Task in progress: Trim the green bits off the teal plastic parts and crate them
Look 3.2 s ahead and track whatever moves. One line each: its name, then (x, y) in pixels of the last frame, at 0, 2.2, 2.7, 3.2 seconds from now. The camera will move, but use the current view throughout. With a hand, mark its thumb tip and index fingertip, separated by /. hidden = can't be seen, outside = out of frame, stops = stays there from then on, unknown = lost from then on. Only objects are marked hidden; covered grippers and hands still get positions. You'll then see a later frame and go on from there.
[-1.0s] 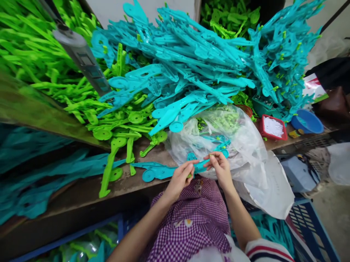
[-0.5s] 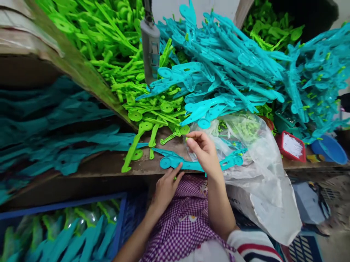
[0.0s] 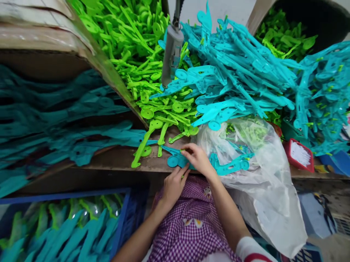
long teal plastic part: hidden (316, 161) (225, 175) (206, 168)
right hand: (183, 151)/(181, 149) (332, 223)/(335, 220) (262, 201)/(265, 194) (228, 178)/(229, 169)

